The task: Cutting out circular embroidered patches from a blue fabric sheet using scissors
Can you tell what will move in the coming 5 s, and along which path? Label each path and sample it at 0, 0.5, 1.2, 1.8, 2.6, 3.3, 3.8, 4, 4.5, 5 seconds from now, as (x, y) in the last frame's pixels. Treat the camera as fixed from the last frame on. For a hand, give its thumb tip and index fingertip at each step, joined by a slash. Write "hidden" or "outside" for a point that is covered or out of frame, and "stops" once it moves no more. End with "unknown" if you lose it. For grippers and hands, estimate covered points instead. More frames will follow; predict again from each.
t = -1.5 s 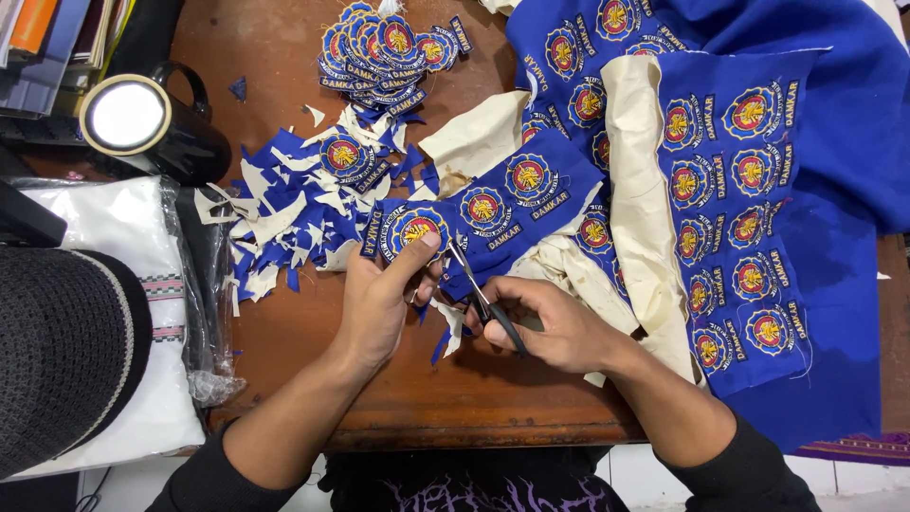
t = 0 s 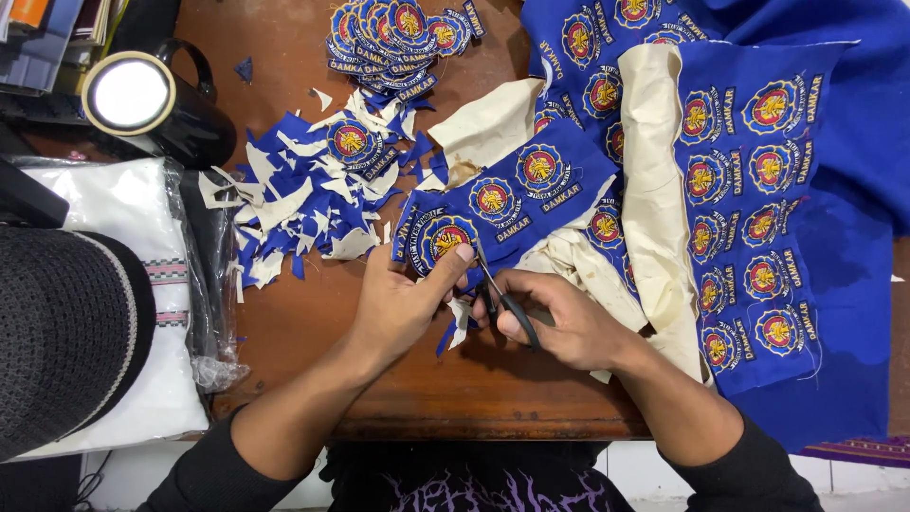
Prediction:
left hand: (472, 242)/(464, 279) (470, 247)/(461, 287) (487, 252)/(476, 302) (488, 251)/(477, 301) (488, 252)/(480, 296) (479, 261)/(477, 299) stops
right hand: (490, 318)/(480, 325) (493, 318)/(481, 324) (500, 320)/(483, 326) (497, 323)/(481, 324) (496, 326)/(480, 326) (521, 328)/(490, 328) stops

